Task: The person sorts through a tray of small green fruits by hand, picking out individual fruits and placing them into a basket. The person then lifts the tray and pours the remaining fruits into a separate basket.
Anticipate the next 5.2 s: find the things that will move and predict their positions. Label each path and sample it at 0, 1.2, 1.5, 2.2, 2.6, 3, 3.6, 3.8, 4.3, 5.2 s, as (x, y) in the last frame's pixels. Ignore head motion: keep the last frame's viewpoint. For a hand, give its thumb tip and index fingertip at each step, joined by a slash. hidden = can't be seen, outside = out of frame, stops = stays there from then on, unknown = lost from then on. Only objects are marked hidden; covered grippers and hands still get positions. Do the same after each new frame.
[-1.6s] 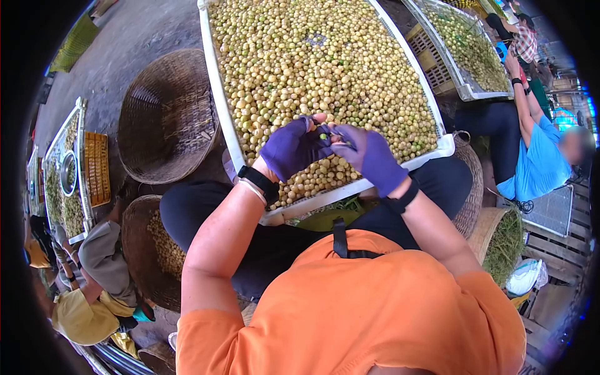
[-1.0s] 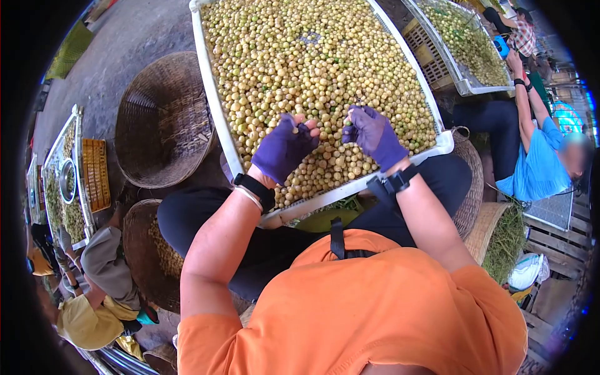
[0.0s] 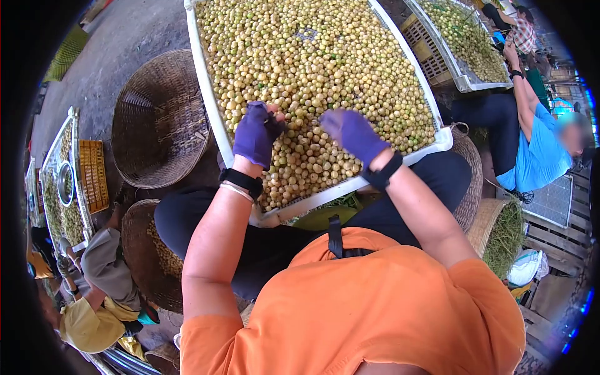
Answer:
left hand: (261, 106)/(269, 107) (301, 125)/(309, 128) (298, 123)/(308, 123) (301, 127)/(316, 130) (308, 123)/(345, 142) (375, 173)/(389, 183) (253, 101)/(254, 92) (225, 96)/(221, 91) (225, 106)/(218, 107) (288, 135)/(285, 128)
right hand: (323, 125)/(324, 123) (355, 123)/(355, 121) (345, 126)/(347, 122) (489, 176)/(493, 174) (407, 158)/(406, 143) (433, 197)/(432, 189) (454, 270)/(458, 266) (474, 238)/(475, 236) (397, 139)/(395, 127) (354, 124)/(353, 124)

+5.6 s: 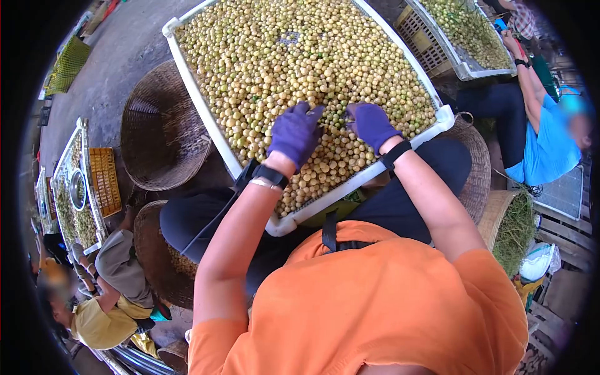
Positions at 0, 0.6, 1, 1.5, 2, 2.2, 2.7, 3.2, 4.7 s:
left hand: (320, 128)/(318, 113) (347, 122)/(343, 111) (340, 108)/(337, 98) (337, 92)/(335, 92) (339, 95)/(336, 95) (334, 99)/(328, 99) (333, 91)/(326, 91) (333, 113)/(330, 113) (324, 61)/(322, 60)
right hand: (350, 120)/(354, 114) (360, 100)/(362, 98) (355, 102)/(355, 102) (371, 86)/(372, 93) (355, 111)/(358, 112) (356, 122)/(356, 120) (354, 79)/(353, 86) (340, 84)/(340, 82) (383, 49)/(374, 48)

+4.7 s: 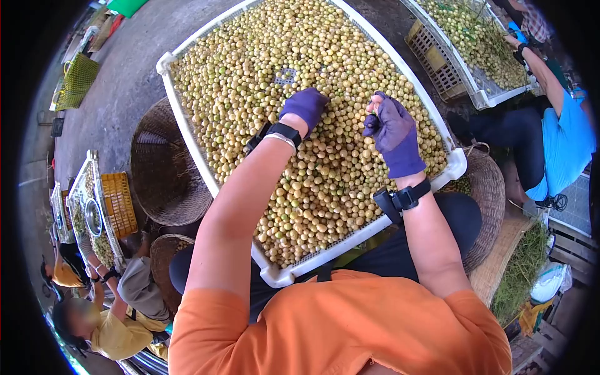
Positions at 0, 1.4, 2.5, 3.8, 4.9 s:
handful of small green fruits: hidden hidden (265, 166) (259, 175) (257, 177)
left hand: (321, 106)/(320, 104) (302, 93)/(294, 92) (256, 153)/(264, 149) (247, 160)/(256, 162) (256, 160)/(260, 163)
right hand: (383, 99)/(374, 97) (385, 98)/(375, 98) (302, 106)/(301, 100) (294, 133)/(292, 126) (309, 165)/(308, 154)

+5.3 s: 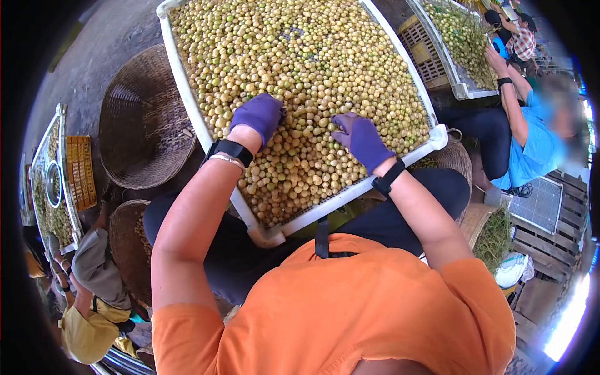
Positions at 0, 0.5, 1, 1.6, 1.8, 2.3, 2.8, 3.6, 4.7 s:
handful of small green fruits: hidden hidden hidden hidden hidden hidden hidden (289, 137) (247, 117)
left hand: (277, 110)/(275, 111) (299, 156)/(299, 152) (302, 167)/(305, 155) (285, 102)/(289, 104) (246, 79)/(256, 78) (294, 157)/(295, 154) (323, 162)/(325, 164) (283, 119)/(294, 124) (235, 99)/(243, 103)
right hand: (335, 131)/(337, 121) (365, 181)/(358, 166) (364, 195)/(354, 183) (316, 65)/(320, 61) (314, 64)/(318, 59) (318, 62)/(319, 57) (329, 164)/(326, 150) (454, 277)/(452, 276) (313, 117)/(307, 92)

